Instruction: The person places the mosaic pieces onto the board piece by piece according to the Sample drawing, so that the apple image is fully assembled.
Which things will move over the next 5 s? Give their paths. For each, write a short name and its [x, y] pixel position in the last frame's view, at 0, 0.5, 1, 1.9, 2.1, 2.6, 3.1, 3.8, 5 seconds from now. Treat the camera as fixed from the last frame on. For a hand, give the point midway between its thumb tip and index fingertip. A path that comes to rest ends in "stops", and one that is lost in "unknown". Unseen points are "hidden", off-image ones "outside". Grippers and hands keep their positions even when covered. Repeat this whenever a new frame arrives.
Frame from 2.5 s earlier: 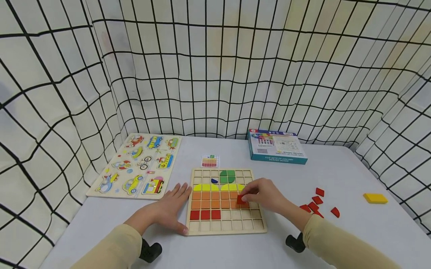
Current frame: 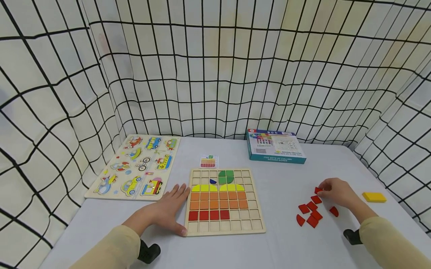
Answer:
red square tile: [318, 191] [298, 186] [248, 204] [235, 214] stops
red square tile: [316, 200] [316, 200] [316, 200] [316, 200] [316, 200] [316, 200] [315, 199] [301, 192] [245, 214]
right hand: [310, 191] [291, 187] [241, 201] [226, 212] [226, 212] [265, 196] [306, 199] [291, 194] [236, 210]

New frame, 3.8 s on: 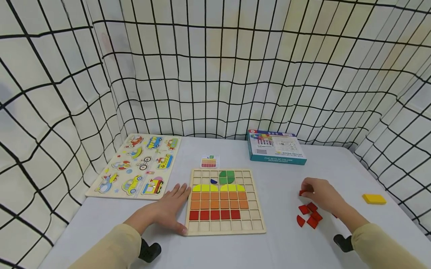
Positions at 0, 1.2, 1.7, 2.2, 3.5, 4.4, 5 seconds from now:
red square tile: [302, 193] [246, 214] stops
red quarter-circle tile: [300, 221] [300, 221] [300, 221] [300, 221] [292, 215] [212, 220] [194, 224]
right hand: [291, 195] [236, 210] [237, 211] [264, 201] [280, 217] [204, 218] [186, 221]

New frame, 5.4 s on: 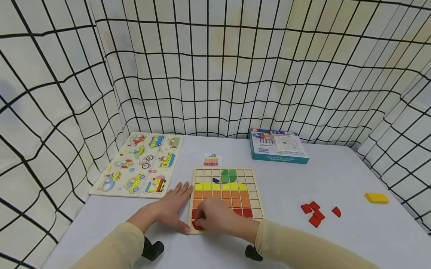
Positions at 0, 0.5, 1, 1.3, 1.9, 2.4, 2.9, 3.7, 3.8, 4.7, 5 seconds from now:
red square tile: [315, 205] [315, 205] [315, 205] [315, 205] [315, 205] [315, 205] [314, 205] [314, 205] [316, 205] [256, 200] [231, 213]
right hand: [188, 222] [188, 225] [188, 226] [188, 225] [193, 216] [204, 204] [269, 194] [305, 205] [306, 205] [248, 197] [223, 208]

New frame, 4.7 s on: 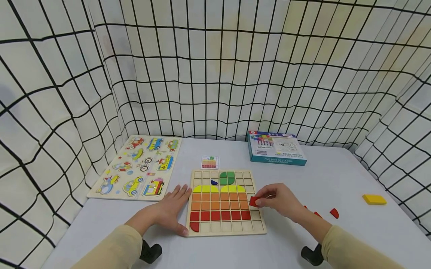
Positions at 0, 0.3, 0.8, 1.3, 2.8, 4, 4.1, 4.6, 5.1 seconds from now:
red square tile: [255, 202] [229, 215] [206, 225] stops
red square tile: [305, 207] [305, 207] [305, 207] [305, 207] [304, 210] [259, 202] [251, 204] [220, 222] [216, 226]
right hand: [247, 199] [221, 210] [199, 221] [197, 223] [291, 204] [250, 200] [243, 201] [213, 217] [207, 223]

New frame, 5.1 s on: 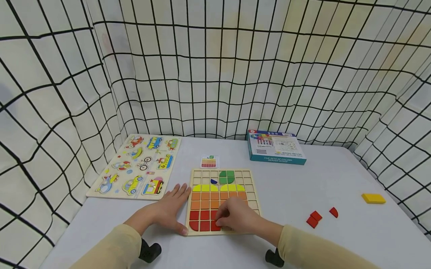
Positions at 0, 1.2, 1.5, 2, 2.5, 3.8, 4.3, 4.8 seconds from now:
red square tile: [312, 222] [312, 222] [312, 221] [312, 221] [281, 211] [226, 225] stops
right hand: [207, 222] [283, 204] [300, 219] [301, 220] [273, 210] [217, 221] [228, 216] [291, 209]

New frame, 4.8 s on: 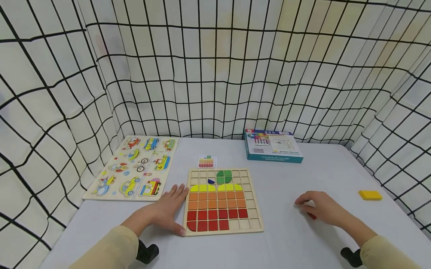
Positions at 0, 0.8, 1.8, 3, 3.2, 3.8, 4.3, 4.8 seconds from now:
red square tile: [312, 216] [297, 207] [234, 224] stops
red quarter-circle tile: [330, 209] [330, 209] [330, 209] [330, 209] [330, 209] [330, 206] [308, 205] [255, 214]
right hand: [288, 208] [288, 206] [225, 220] [302, 201] [318, 199] [318, 208] [298, 206] [248, 210]

